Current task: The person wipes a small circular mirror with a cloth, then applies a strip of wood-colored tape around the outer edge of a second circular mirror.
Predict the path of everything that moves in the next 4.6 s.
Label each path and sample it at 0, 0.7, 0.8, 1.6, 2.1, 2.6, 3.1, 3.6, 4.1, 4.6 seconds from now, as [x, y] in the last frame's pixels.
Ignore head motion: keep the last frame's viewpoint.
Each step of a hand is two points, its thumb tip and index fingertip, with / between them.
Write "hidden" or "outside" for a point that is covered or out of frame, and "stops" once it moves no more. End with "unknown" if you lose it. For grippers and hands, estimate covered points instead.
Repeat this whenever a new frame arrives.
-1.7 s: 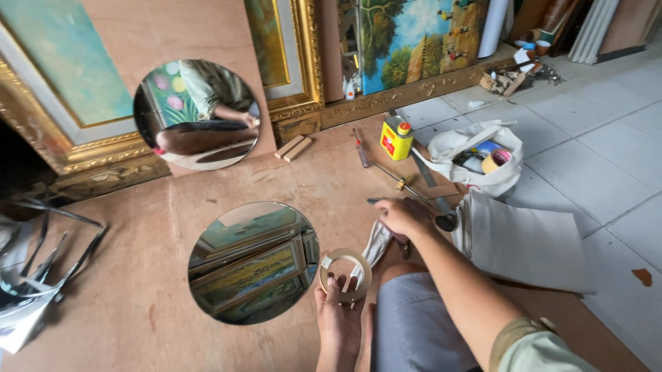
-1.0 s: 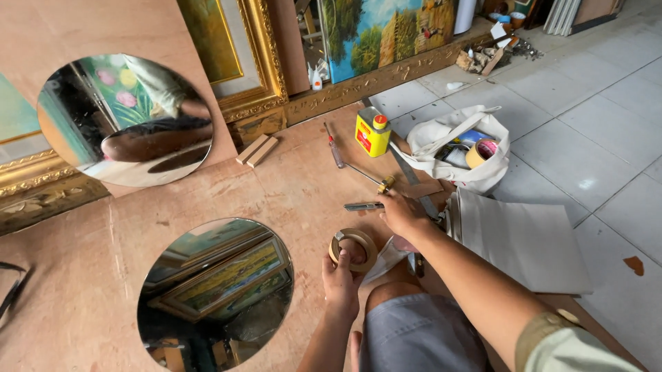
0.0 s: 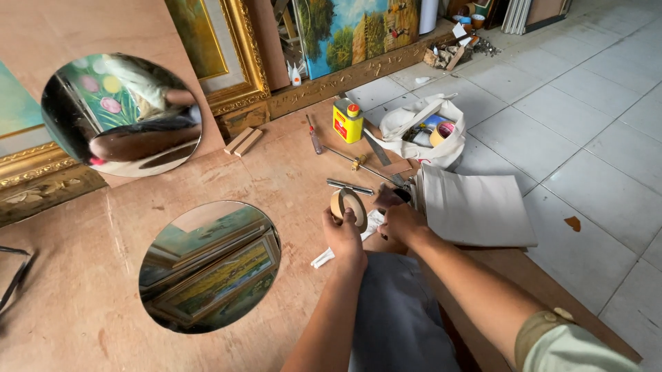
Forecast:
roll of wood-colored edging tape: [349, 210] [343, 214] [337, 214] [150, 350] [147, 339] [160, 330] [154, 325] [151, 323] [182, 319] [164, 323]
loose silver cutter blade: hidden hidden hidden [181, 298] [162, 305] [172, 299] [174, 284] [167, 296] [183, 299] [166, 322]
left hand: [347, 209]/[338, 206] [341, 206]/[340, 213] [330, 207]/[336, 214] [161, 357]/[163, 345] [169, 346]/[154, 325] [157, 327]/[173, 331] [150, 331]/[167, 327] [191, 332]/[180, 332] [192, 328]/[191, 325] [166, 329]/[176, 334]
right hand: [381, 227]/[387, 232] [389, 231]/[394, 229] [385, 235]/[396, 235] [202, 301]/[210, 297] [182, 315]/[182, 305] [193, 303]/[201, 298] [195, 284]/[203, 279] [193, 293]/[200, 288] [206, 281]/[204, 282] [187, 302]/[200, 300]

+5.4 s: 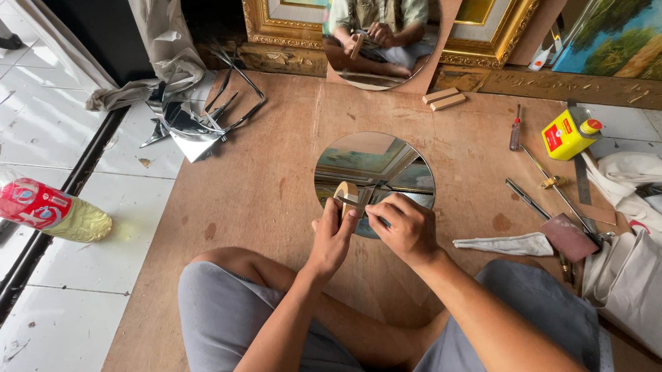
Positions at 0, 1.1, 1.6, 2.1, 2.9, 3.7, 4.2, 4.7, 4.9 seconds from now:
roll of wood-colored edging tape: [345, 200] [348, 200] [346, 202] [349, 202] [346, 210] [347, 211] [356, 241] [357, 252] [363, 261]
loose silver cutter blade: [357, 206] [355, 205] [354, 207] [355, 209] [359, 280] stops
left hand: [354, 212]/[347, 218] [353, 213]/[351, 221] [351, 212]/[350, 220] [352, 214]/[354, 223] [360, 222]/[355, 224] [365, 229]/[357, 228] [348, 219]/[349, 237] [351, 214]/[355, 234] [357, 224]/[361, 243]
right hand: [370, 206]/[372, 216] [368, 206]/[373, 220] [366, 208]/[371, 218] [369, 206]/[373, 219] [368, 210]/[372, 198] [368, 218]/[360, 206] [363, 239]/[363, 224] [363, 221]/[360, 219] [365, 204]/[357, 224]

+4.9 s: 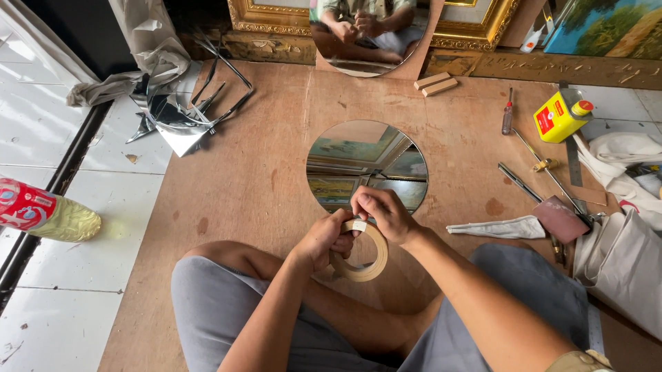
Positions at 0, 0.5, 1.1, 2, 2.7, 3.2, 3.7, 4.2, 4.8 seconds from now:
roll of wood-colored edging tape: [358, 251] [356, 256] [346, 224] [332, 184] [323, 189] [331, 189] [356, 194] [347, 199] [292, 196]
left hand: [352, 215]/[355, 234] [354, 220]/[358, 239] [320, 184]/[334, 211] [345, 197]/[344, 176] [346, 203]/[336, 191] [348, 208]/[342, 196] [350, 224]/[359, 213] [338, 195]/[308, 193] [281, 192]/[281, 173]
right hand: [359, 194]/[351, 214] [354, 196]/[362, 223] [382, 172]/[366, 179] [340, 210]/[348, 195] [356, 206]/[358, 208] [357, 189]/[366, 206] [381, 178]/[375, 177] [350, 203]/[352, 193] [418, 191]/[410, 186]

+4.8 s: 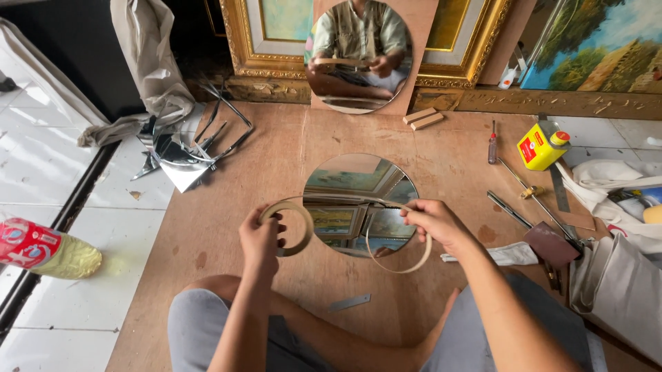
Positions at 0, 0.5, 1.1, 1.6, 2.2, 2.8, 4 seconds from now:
roll of wood-colored edging tape: [287, 228] [275, 188] [292, 176] [298, 195] [295, 184] [302, 223] [336, 261]
left hand: [275, 224]/[275, 206] [273, 180]/[270, 167] [288, 170]/[286, 162] [292, 187]/[301, 173] [290, 198]/[297, 195] [301, 248]/[300, 234] [351, 281]/[340, 254]
right hand: [407, 221]/[399, 216] [429, 171]/[431, 171] [420, 165]/[422, 163] [417, 183]/[416, 175] [418, 179]/[412, 168] [424, 202]/[428, 205] [421, 223]/[426, 212]

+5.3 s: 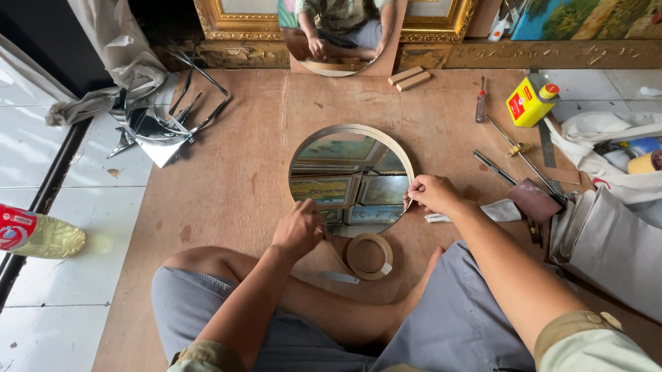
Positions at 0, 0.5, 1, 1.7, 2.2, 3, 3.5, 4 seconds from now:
roll of wood-colored edging tape: [368, 256] [377, 213] [352, 189] [370, 230] [395, 224] [398, 221] [407, 216] [411, 207]
left hand: [320, 236]/[321, 231] [327, 219]/[330, 211] [351, 225]/[337, 204] [359, 253]/[364, 232] [385, 250]/[394, 234] [362, 220]/[356, 217] [371, 217]/[363, 213] [377, 215]/[368, 211]
right hand: [410, 196]/[409, 193] [407, 198]/[401, 189] [392, 198]/[389, 195] stops

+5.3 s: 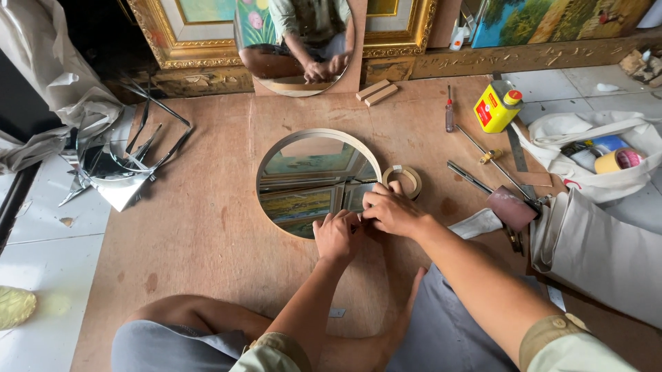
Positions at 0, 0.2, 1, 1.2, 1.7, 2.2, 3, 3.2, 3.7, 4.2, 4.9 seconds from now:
left hand: [362, 227]/[356, 231] [361, 228]/[355, 231] [352, 240]/[347, 223] [346, 237]/[347, 228] [348, 236]/[344, 238] [358, 233]/[348, 233] [365, 223]/[357, 227] [366, 226]/[358, 226] [359, 228]/[358, 232] [363, 231]/[358, 229] [362, 223]/[357, 226]
right hand: [375, 222]/[372, 220] [375, 224]/[366, 211] [367, 224]/[364, 222] [366, 225]/[356, 218] [373, 218]/[367, 219] [370, 218]/[365, 220] [374, 220]/[369, 219] [376, 217]/[373, 219] [379, 212]/[367, 216] [372, 215]/[369, 217] [338, 299]/[341, 290]

